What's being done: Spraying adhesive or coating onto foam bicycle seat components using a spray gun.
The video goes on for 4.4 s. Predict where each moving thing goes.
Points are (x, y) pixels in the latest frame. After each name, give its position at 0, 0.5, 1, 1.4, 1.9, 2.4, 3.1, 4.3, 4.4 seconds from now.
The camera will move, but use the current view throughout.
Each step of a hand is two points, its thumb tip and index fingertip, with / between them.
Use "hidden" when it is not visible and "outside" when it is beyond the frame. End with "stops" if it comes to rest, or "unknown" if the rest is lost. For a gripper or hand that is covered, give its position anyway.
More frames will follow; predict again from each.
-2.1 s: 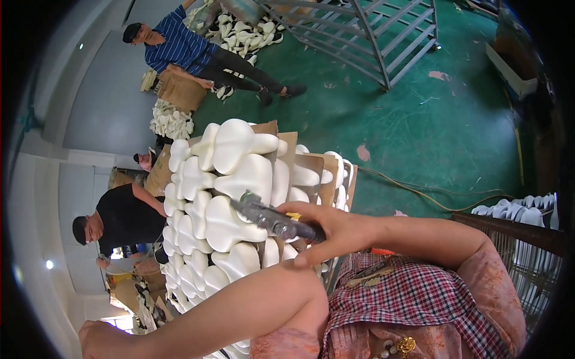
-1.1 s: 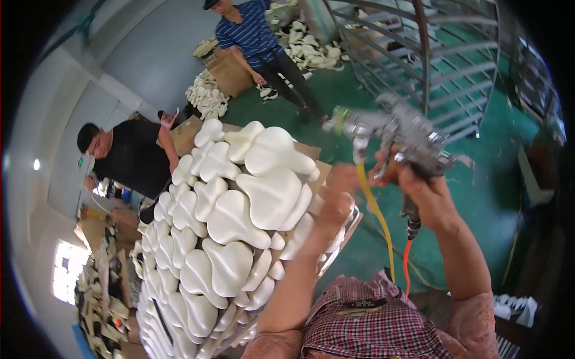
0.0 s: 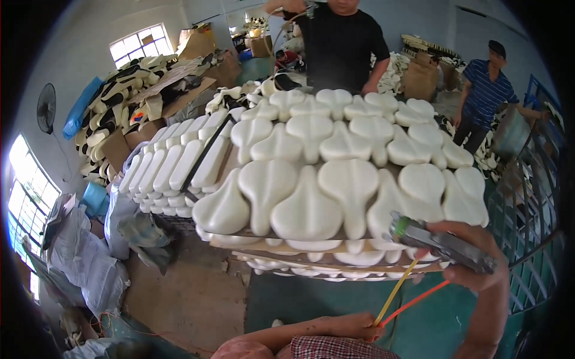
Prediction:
metal spray gun: (440, 244) (202, 220) (194, 226) (189, 246) (292, 254) (411, 209) (435, 309) (495, 288) (499, 280)
yellow and orange hoses: (404, 294) (275, 314) (262, 336) (263, 346) (325, 347) (401, 328) (397, 358) outside (445, 355)
left hand: (385, 331)/(370, 338) (300, 349)/(295, 353) outside outside outside outside outside outside outside
right hand: (446, 279)/(433, 225) (203, 252)/(201, 198) (192, 264)/(197, 205) (179, 287)/(199, 221) (283, 294)/(296, 222) (401, 246)/(402, 186) (427, 348)/(431, 279) (482, 315)/(489, 268) (488, 309)/(494, 262)

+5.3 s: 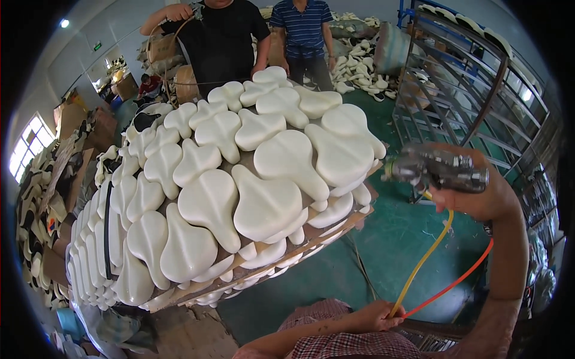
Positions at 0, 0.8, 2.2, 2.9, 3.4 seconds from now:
metal spray gun: (436, 170) (451, 138) (471, 123) (440, 107) (378, 52)
yellow and orange hoses: (435, 267) (456, 244) (477, 227) (476, 198) (430, 149)
left hand: (401, 322)/(400, 319) (412, 312)/(412, 309) (426, 310)/(424, 308) (425, 283)/(422, 280) (414, 249)/(412, 249)
right hand: (437, 197)/(422, 150) (446, 161)/(442, 136) (468, 143)/(464, 128) (438, 122)/(432, 110) (372, 66)/(375, 66)

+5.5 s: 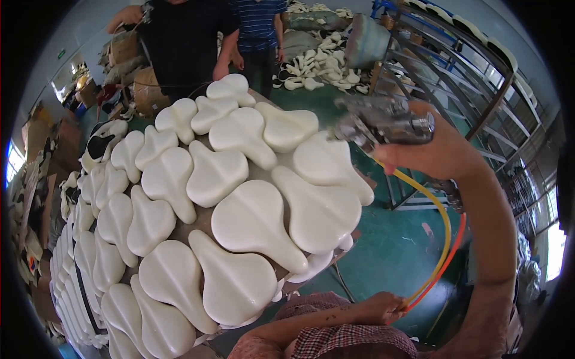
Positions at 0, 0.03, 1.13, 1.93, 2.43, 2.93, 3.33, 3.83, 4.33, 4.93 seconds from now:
metal spray gun: (385, 122) (386, 117) (444, 231) (407, 235) (403, 230) (416, 227) (425, 239) (445, 249) (470, 218) (443, 146)
yellow and orange hoses: (451, 241) (448, 241) (420, 282) (400, 286) (407, 284) (412, 266) (419, 272) (430, 273) (458, 247) (429, 243)
board of white foam bicycle seats: (187, 214) (187, 214) (190, 215) (215, 175) (226, 149) (281, 83) (360, 30) (401, 39) (425, 39) (425, 39)
left hand: (403, 315)/(401, 312) (403, 317)/(401, 314) (207, 329)/(212, 325) (179, 310)/(185, 300) (175, 310)/(183, 304) (268, 214)/(262, 195) (402, 72)/(396, 68) (457, 70)/(450, 69) (418, 232)/(418, 224) (308, 311)/(308, 307)
right hand: (380, 154)/(380, 119) (382, 152)/(384, 115) (444, 249)/(433, 222) (401, 246)/(398, 233) (399, 237)/(397, 231) (412, 232)/(411, 231) (421, 242)/(420, 240) (440, 253)/(439, 245) (471, 230)/(462, 214) (438, 168)/(431, 154)

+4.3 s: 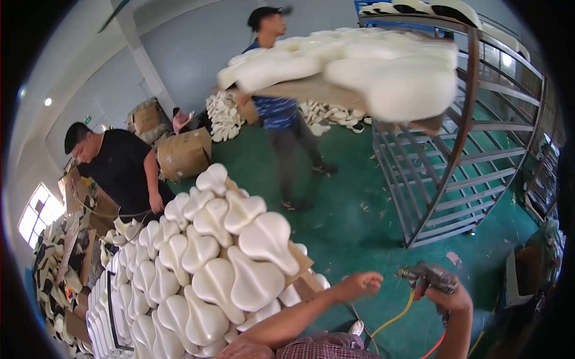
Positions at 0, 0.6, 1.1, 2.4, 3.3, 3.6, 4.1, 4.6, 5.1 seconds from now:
metal spray gun: (429, 277) (279, 221) (240, 201) (299, 282) (207, 246) (205, 235) (215, 269) (266, 331) (289, 352)
yellow and orange hoses: (402, 319) (275, 324) (249, 307) (273, 341) (219, 325) (218, 319) (225, 342) outside outside
left hand: (376, 290)/(382, 279) (267, 356)/(274, 353) outside outside outside outside outside outside outside
right hand: (426, 296)/(421, 271) (273, 248)/(278, 229) (238, 227)/(246, 219) (288, 311)/(298, 267) (205, 267)/(210, 247) (203, 257)/(212, 247) (215, 285)/(215, 268) (264, 353)/(264, 316) outside/(288, 336)

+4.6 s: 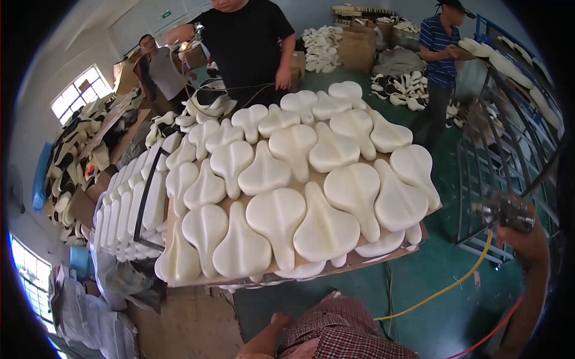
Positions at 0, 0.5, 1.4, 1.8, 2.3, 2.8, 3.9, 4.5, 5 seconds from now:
metal spray gun: (508, 213) (513, 233) (476, 248) (441, 169) (425, 161) (420, 198) (383, 167) (359, 154) (413, 276)
yellow and orange hoses: (458, 287) (456, 307) (431, 311) (398, 269) (380, 258) (358, 287) (339, 283) (340, 293) (341, 351)
left hand: (285, 326)/(285, 325) (274, 339)/(274, 338) (262, 327)/(261, 326) (257, 327)/(257, 325) (252, 321)/(251, 322) (247, 326)/(248, 323) (251, 344)/(249, 339) stops
right hand: (499, 236)/(495, 207) (505, 251)/(507, 224) (469, 276)/(467, 233) (433, 198)/(430, 174) (419, 183)/(422, 160) (411, 226)/(410, 194) (368, 199)/(372, 185) (346, 186)/(360, 171) (394, 317)/(392, 262)

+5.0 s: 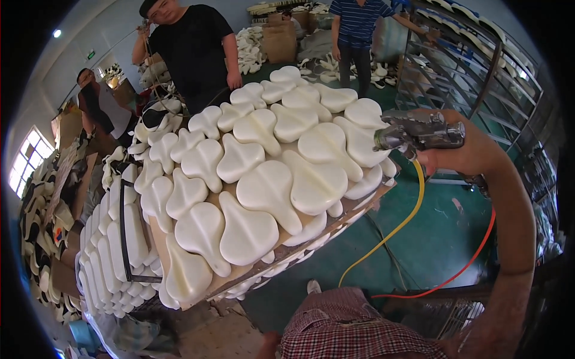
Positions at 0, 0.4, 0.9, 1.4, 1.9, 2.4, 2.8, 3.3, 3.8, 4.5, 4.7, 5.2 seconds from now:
metal spray gun: (420, 133) (456, 189) (376, 134) (298, 123) (299, 152) (369, 218) (389, 213) (323, 287) (347, 316) outside (224, 339) (171, 347)
yellow and orange hoses: (406, 229) (430, 253) (375, 248) (312, 254) (316, 285) (328, 320) (354, 331) (306, 355) (306, 358) outside outside outside
left hand: (282, 339)/(278, 337) (276, 335)/(275, 336) (270, 342)/(272, 342) (259, 350)/(261, 350) (253, 345)/(255, 346) (249, 344)/(251, 343) (253, 349)/(255, 348) outside/(260, 358) outside outside outside outside
right hand: (427, 166)/(401, 136) (464, 216)/(440, 177) (376, 175)/(363, 140) (300, 149)/(303, 134) (298, 198)/(302, 170) (347, 277)/(359, 212) (384, 246)/(386, 216) (325, 319)/(302, 272) (340, 353)/(332, 296) outside/(236, 348) outside/(224, 330) outside/(176, 341)

